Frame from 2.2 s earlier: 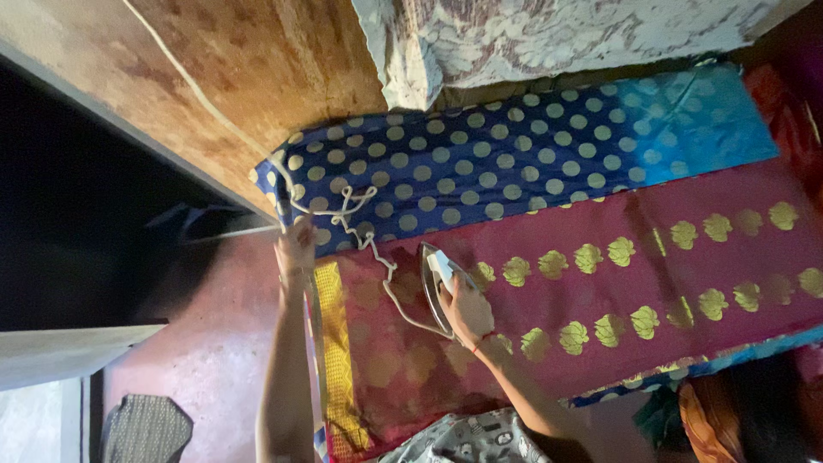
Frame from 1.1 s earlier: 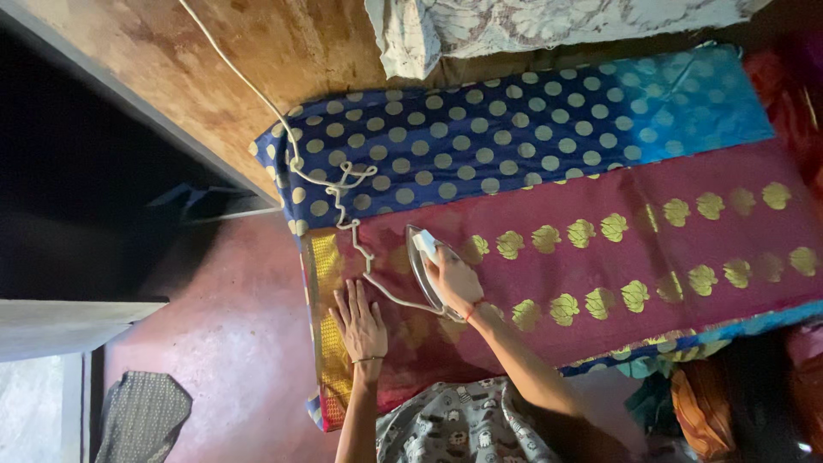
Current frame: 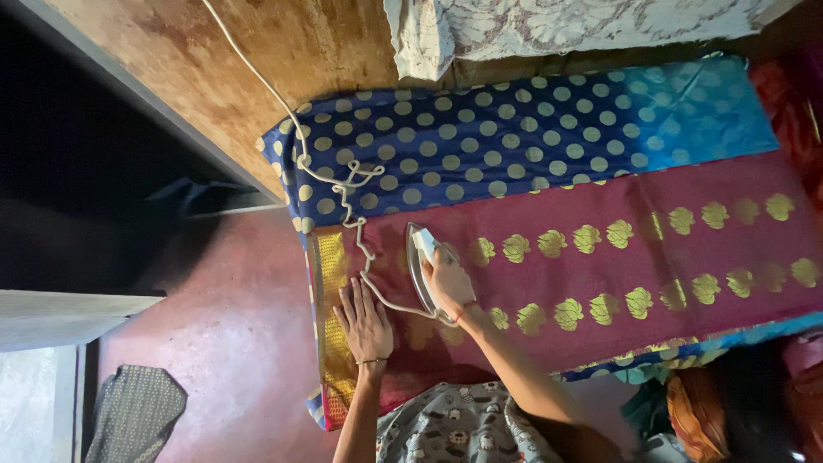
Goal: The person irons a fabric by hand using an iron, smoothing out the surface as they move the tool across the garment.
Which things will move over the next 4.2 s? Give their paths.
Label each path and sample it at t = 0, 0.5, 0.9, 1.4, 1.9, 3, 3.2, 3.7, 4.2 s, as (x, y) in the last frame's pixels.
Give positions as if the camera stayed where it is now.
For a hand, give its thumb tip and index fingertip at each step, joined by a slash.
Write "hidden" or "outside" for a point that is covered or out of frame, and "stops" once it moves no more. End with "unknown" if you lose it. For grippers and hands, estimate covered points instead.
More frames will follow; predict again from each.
white corded clothes iron: (430, 268) (426, 262) (425, 263) (430, 274) (422, 253) (419, 250) (421, 252) (435, 276) (418, 252)
right hand: (426, 262)/(438, 258) (420, 254)/(431, 248) (422, 255)/(432, 248) (425, 267)/(437, 261) (415, 243)/(426, 233) (414, 237)/(423, 226) (416, 241)/(426, 230) (429, 268)/(440, 261) (410, 241)/(418, 233)

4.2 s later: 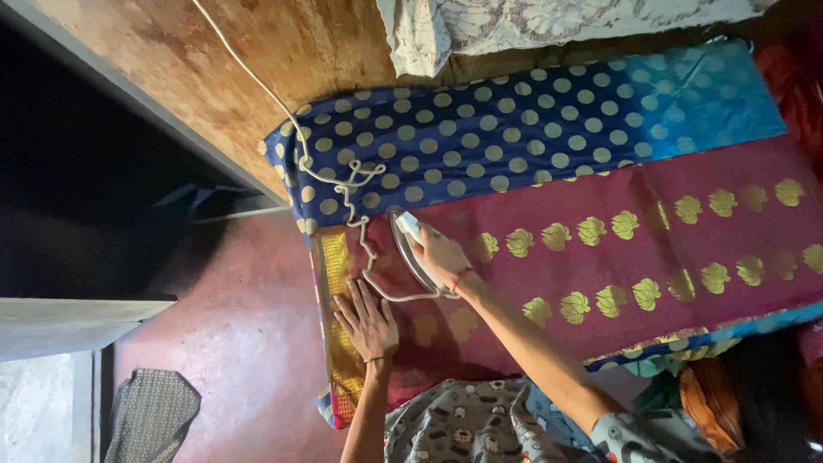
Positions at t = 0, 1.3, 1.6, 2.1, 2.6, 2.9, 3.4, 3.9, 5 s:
white corded clothes iron: (422, 251) (418, 251) (422, 258) (444, 290) (434, 287) (417, 266) (428, 283) (432, 283) (421, 279)
left hand: (384, 300)/(358, 279) (385, 303)/(358, 281) (385, 303)/(358, 281) (384, 300)/(357, 281) (383, 300)/(357, 281) (383, 301)/(358, 281) (381, 301)/(358, 282) (382, 302)/(359, 281) (369, 318)/(355, 286)
right hand: (413, 240)/(421, 232) (411, 239)/(421, 233) (414, 245)/(424, 238) (439, 285)/(448, 278) (430, 284)/(440, 276) (408, 253)/(418, 243) (422, 280)/(433, 265) (425, 291)/(430, 257) (411, 279)/(434, 250)

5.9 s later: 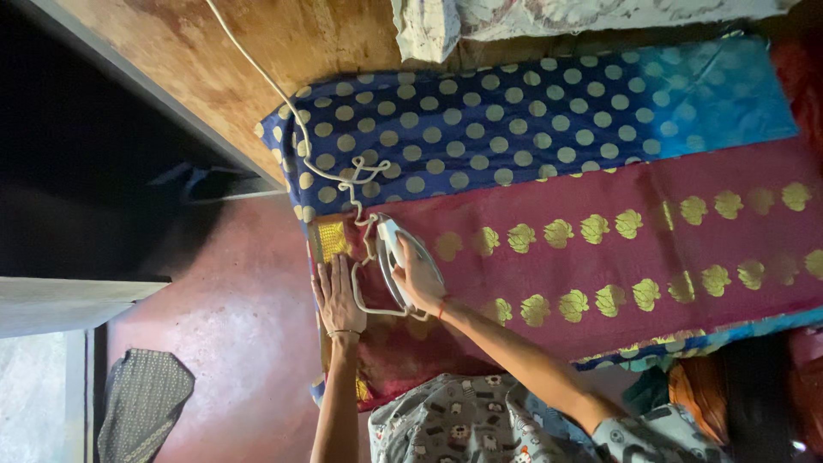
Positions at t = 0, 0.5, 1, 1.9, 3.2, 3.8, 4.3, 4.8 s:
white corded clothes iron: (404, 264) (401, 261) (391, 255) (396, 283) (382, 280) (407, 296) (435, 269) (450, 251)
left hand: (354, 280)/(341, 256) (353, 282)/(343, 263) (346, 285)/(332, 272) (341, 281)/(328, 267) (325, 286)/(322, 268) (326, 286)/(322, 269) (374, 300)/(367, 277) (408, 291)/(385, 263)
right hand: (395, 268)/(400, 231) (393, 267)/(392, 230) (385, 260)/(376, 226) (393, 291)/(384, 256) (381, 292)/(370, 257) (404, 309)/(400, 275) (430, 277)/(437, 242) (444, 254)/(456, 219)

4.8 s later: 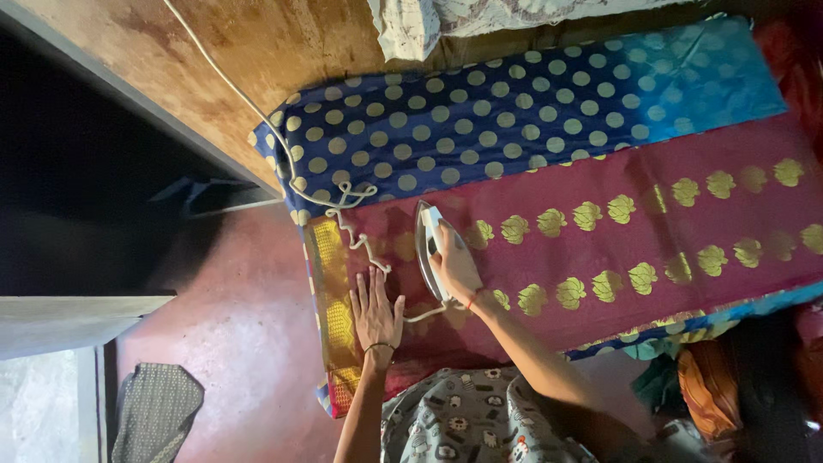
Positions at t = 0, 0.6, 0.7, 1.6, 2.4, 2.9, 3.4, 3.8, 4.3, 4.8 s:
white corded clothes iron: (440, 252) (448, 270) (448, 266) (454, 259) (466, 262) (462, 249) (471, 276) (451, 259) (452, 271) (454, 270)
maroon sari with gold motifs: (568, 258) (568, 258) (568, 258) (568, 258) (568, 258) (571, 259) (586, 253) (593, 257) (584, 255) (568, 254)
left hand: (401, 294)/(377, 268) (401, 297)/(379, 270) (401, 296)/(377, 269) (406, 300)/(380, 271) (406, 302)/(378, 272) (399, 296)/(386, 274) (385, 289)/(361, 270) (382, 288)/(347, 271) (331, 286)/(309, 298) (307, 289)/(293, 298)
right hand: (434, 255)/(443, 221) (442, 277)/(453, 242) (441, 271)/(458, 237) (447, 256)/(470, 230) (458, 262)/(483, 234) (455, 246)/(474, 215) (460, 280)/(470, 246) (438, 262)/(447, 226) (446, 279)/(453, 242) (451, 273)/(459, 236)

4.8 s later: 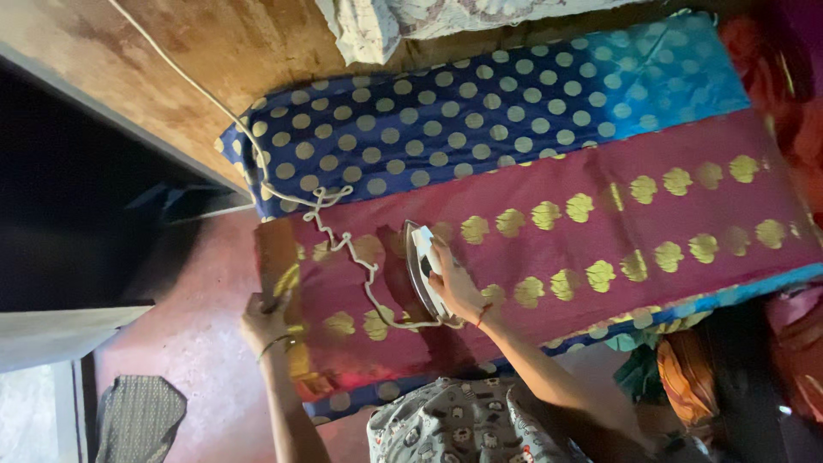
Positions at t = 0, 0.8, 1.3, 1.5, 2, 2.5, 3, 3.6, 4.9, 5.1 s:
white corded clothes iron: (433, 271) (404, 239) (420, 275) (420, 273) (412, 256) (418, 272) (404, 245) (421, 275) (417, 274) (409, 248)
maroon sari with gold motifs: (543, 253) (523, 258) stops
left hand: (288, 294)/(274, 304) (381, 307)/(351, 286) (368, 276)/(354, 252) (366, 277)/(353, 253) (368, 283)/(347, 263) (370, 294)/(349, 273) stops
right hand: (430, 274)/(437, 237) (396, 239)/(403, 205) (415, 287)/(421, 251) (412, 284)/(420, 248) (406, 262)/(413, 227) (414, 282)/(421, 246) (400, 249)/(406, 215) (415, 285)/(424, 255) (411, 284)/(420, 251) (403, 253)/(410, 221)

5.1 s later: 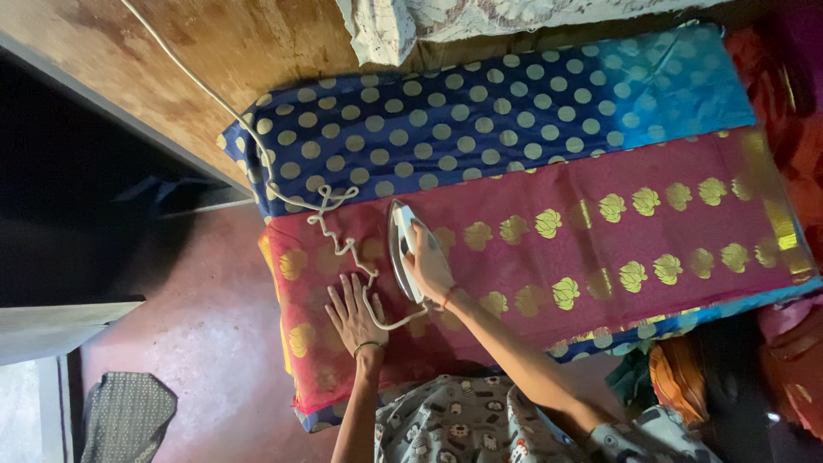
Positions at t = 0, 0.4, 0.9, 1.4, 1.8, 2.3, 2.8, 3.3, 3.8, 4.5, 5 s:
white corded clothes iron: (413, 250) (417, 260) (433, 289) (422, 241) (433, 266) (444, 297) (431, 250) (440, 281) (438, 275) (428, 263) (433, 306)
right hand: (406, 254)/(415, 222) (410, 264)/(419, 229) (427, 297)/(440, 265) (415, 241)/(427, 209) (425, 268)/(440, 236) (439, 306)/(451, 273) (424, 251)/(436, 221) (438, 288)/(448, 260) (433, 282)/(444, 249) (423, 271)/(431, 240) (424, 316)/(434, 283)

